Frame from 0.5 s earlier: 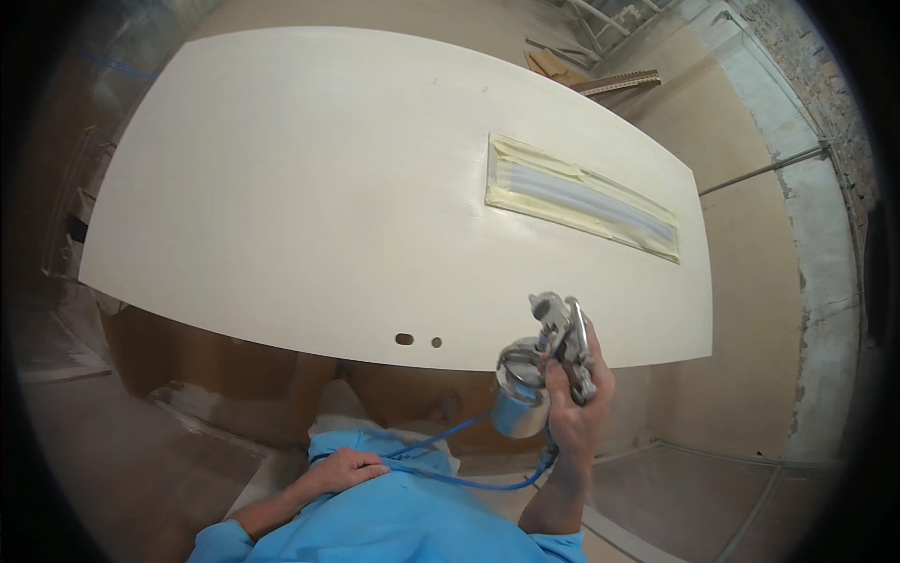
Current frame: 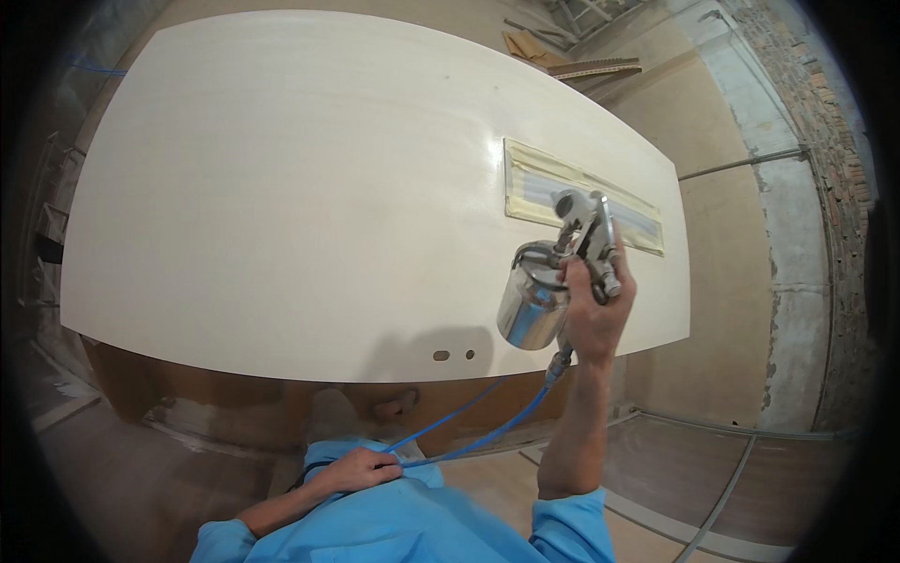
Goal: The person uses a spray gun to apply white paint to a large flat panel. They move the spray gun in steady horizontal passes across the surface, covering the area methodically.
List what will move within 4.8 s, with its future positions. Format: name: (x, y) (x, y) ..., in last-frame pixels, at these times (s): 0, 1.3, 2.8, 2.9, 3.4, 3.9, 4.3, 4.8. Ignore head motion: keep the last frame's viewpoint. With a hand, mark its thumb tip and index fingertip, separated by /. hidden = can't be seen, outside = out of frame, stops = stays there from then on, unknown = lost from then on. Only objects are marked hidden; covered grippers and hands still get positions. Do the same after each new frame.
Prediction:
metal spray gun with paint cup: (560, 265) (517, 407) (520, 393) (579, 396) (649, 393) (566, 477) (632, 407) (571, 460)
blue air hose: (475, 445) (432, 500) (455, 478) (488, 480) (580, 473) (591, 434) (557, 481) (588, 420)
left hand: (401, 472)/(400, 473) (380, 478)/(375, 470) (401, 445)/(397, 435) (419, 444)/(413, 435) (400, 445)/(394, 446) (367, 453)/(367, 458) (387, 451)/(387, 455) (380, 452)/(378, 457)
right hand: (575, 263)/(597, 218) (523, 422)/(547, 384) (537, 407)/(551, 363) (587, 406)/(604, 371) (653, 400)/(667, 377) (572, 484)/(581, 457) (635, 412)/(651, 387) (581, 469)/(586, 440)

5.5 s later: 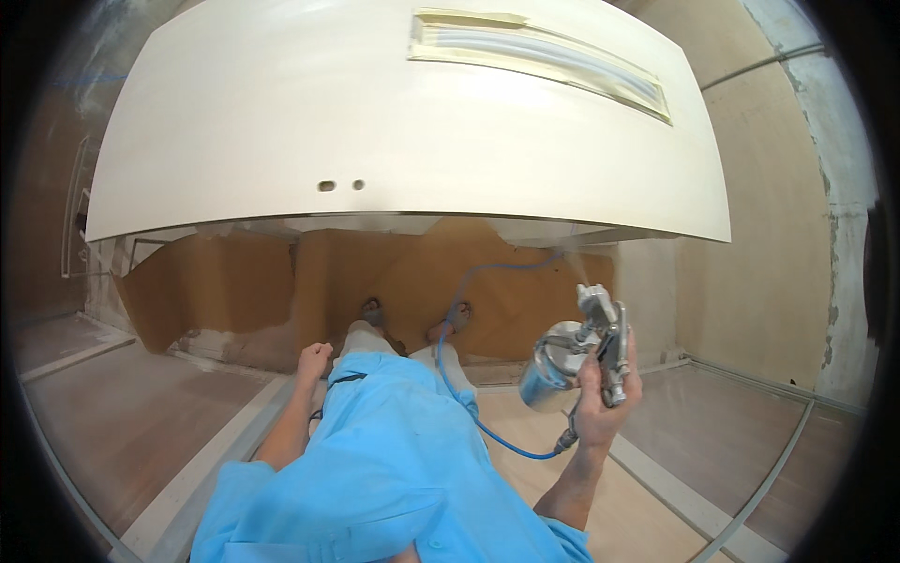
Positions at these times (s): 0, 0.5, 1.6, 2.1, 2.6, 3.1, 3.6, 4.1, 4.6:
metal spray gun with paint cup: (582, 349) (681, 336) (717, 319) (714, 274) (738, 288) (730, 261) (733, 277) (750, 299) (755, 198)
blue air hose: (475, 419) (542, 386) (629, 350) (709, 235) (694, 322) (717, 239) (715, 253) (723, 345) (754, 283)
left hand: (328, 347)/(329, 352) (378, 338)/(375, 344) (419, 330)/(412, 334) (477, 330)/(469, 333) (498, 339)/(490, 343) (523, 331)/(516, 336) (514, 333)/(507, 337) (542, 321)/(535, 327) (565, 331)/(562, 339)
right hand: (589, 359)/(614, 322) (684, 338)/(706, 316) (721, 321)/(737, 304) (715, 301)/(722, 261) (741, 297)/(750, 278) (726, 291)/(741, 250) (735, 303)/(741, 271) (758, 305)/(764, 281) (762, 187)/(757, 178)

